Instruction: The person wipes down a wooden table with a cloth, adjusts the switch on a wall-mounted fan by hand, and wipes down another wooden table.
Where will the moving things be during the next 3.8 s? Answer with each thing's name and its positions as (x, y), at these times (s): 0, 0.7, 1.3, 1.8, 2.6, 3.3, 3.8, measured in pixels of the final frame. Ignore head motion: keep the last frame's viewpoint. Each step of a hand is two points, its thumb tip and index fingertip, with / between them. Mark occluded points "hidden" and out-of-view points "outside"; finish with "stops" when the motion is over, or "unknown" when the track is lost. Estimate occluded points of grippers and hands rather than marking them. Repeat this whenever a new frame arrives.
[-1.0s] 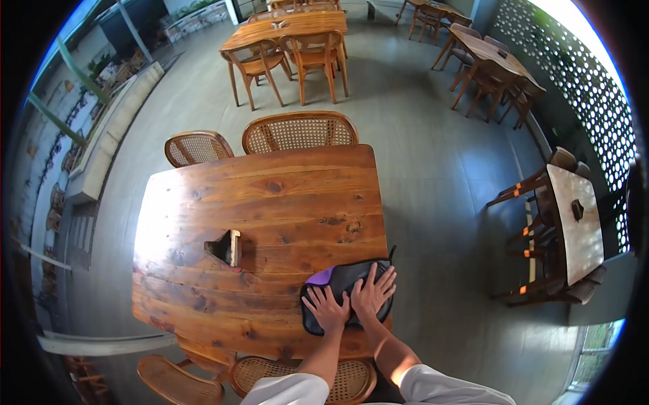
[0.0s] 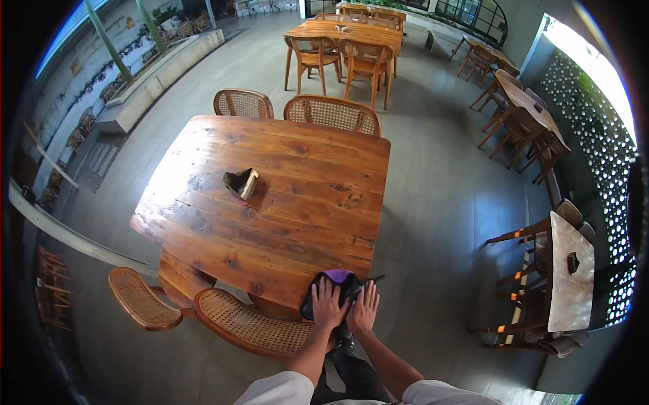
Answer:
black and purple cleaning cloth: (339, 295) (235, 266) (171, 237) (143, 217) (250, 257) (326, 270) (342, 240)
left hand: (347, 298)/(337, 285) (225, 255)/(209, 255) (162, 230)/(155, 234) (136, 214)/(130, 217) (245, 255)/(243, 233) (319, 263)/(309, 246) (343, 239)/(330, 222)
right hand: (353, 301)/(364, 286) (239, 273)/(232, 255) (171, 240)/(165, 229) (142, 219)/(138, 211) (264, 263)/(277, 253) (341, 261)/(359, 258) (362, 234)/(378, 226)

